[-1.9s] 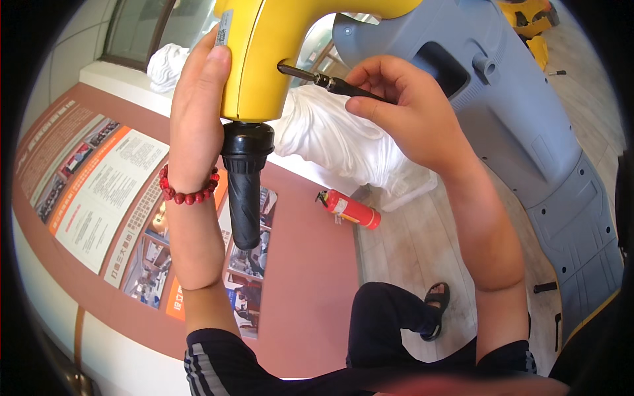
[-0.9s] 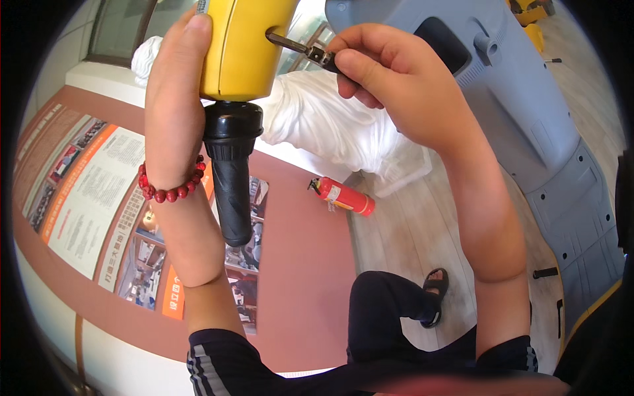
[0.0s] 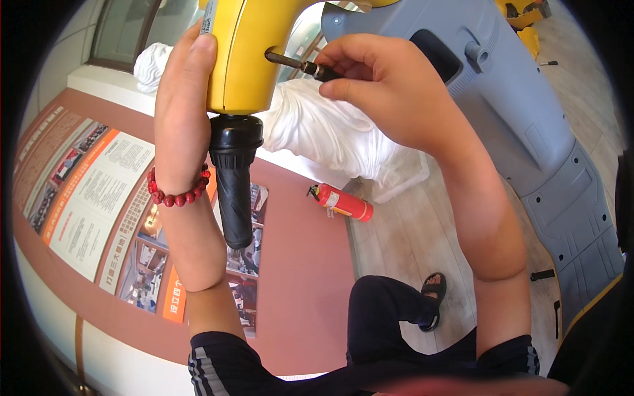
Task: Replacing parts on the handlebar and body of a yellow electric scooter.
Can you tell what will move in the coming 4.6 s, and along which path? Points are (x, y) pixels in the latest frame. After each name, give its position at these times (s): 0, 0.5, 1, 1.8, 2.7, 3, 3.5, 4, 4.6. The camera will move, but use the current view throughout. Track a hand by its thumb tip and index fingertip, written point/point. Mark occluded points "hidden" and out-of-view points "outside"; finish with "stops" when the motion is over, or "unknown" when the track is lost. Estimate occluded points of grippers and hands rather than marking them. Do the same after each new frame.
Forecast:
black screwdriver wrench with metal bit: (325, 72) (322, 68) (339, 85) (323, 65) (325, 68) (333, 57) (313, 49) (330, 61) (308, 62)
left hand: (203, 39)/(225, 22) (197, 37)/(225, 27) (198, 35)/(225, 27) (232, 74)/(209, 26) (272, 94)/(223, 33) (260, 82)/(225, 27) (266, 83)/(225, 36) (262, 81)/(218, 30) (264, 80)/(217, 33)
right hand: (328, 85)/(320, 64) (330, 81)/(322, 63) (318, 73)/(304, 88) (330, 78)/(324, 61) (314, 77)/(307, 66) (319, 74)/(312, 58) (319, 62)/(318, 47) (316, 71)/(305, 50) (320, 71)/(316, 79)

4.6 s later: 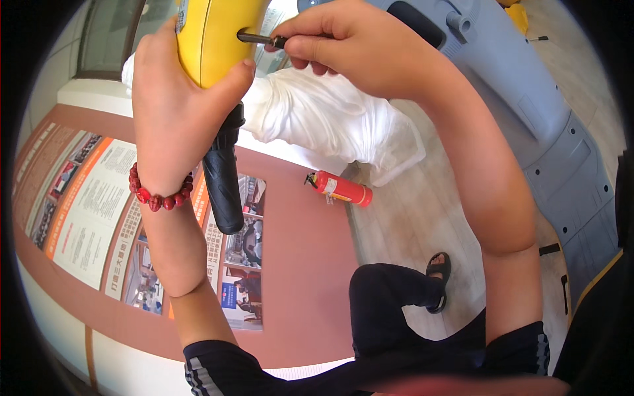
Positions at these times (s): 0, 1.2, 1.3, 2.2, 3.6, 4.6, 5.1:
black screwdriver wrench with metal bit: (284, 42) (291, 46) (300, 43) (301, 42) (297, 35) (326, 54) (448, 112)
left hand: (241, 63)/(194, 25) (236, 61)/(194, 17) (240, 64)/(195, 21) (239, 62)/(198, 23) (220, 69)/(187, 17) (217, 64)/(191, 13) (218, 82)/(198, 14)
right hand: (296, 48)/(294, 58) (286, 64)/(279, 65) (284, 59)/(278, 45) (289, 54)/(283, 36) (294, 45)/(304, 50) (327, 66)/(330, 62) (448, 117)/(441, 114)

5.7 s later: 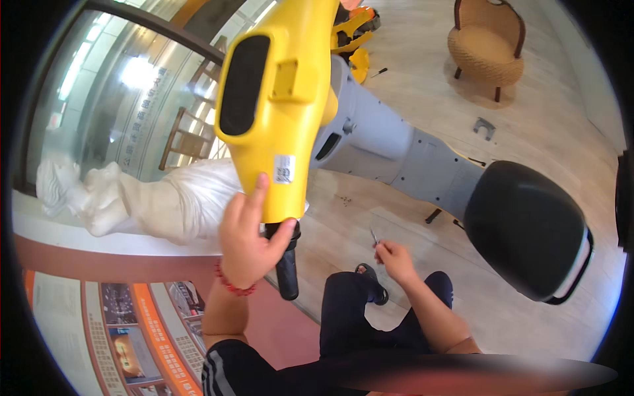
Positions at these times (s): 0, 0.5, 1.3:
black screwdriver wrench with metal bit: (376, 243) (455, 318) (545, 383)
left hand: (286, 221)/(263, 174) (323, 288)/(341, 279) (555, 357)/(586, 309)
right hand: (377, 247)/(373, 250) (454, 322)/(449, 327) (534, 390)/(549, 362)

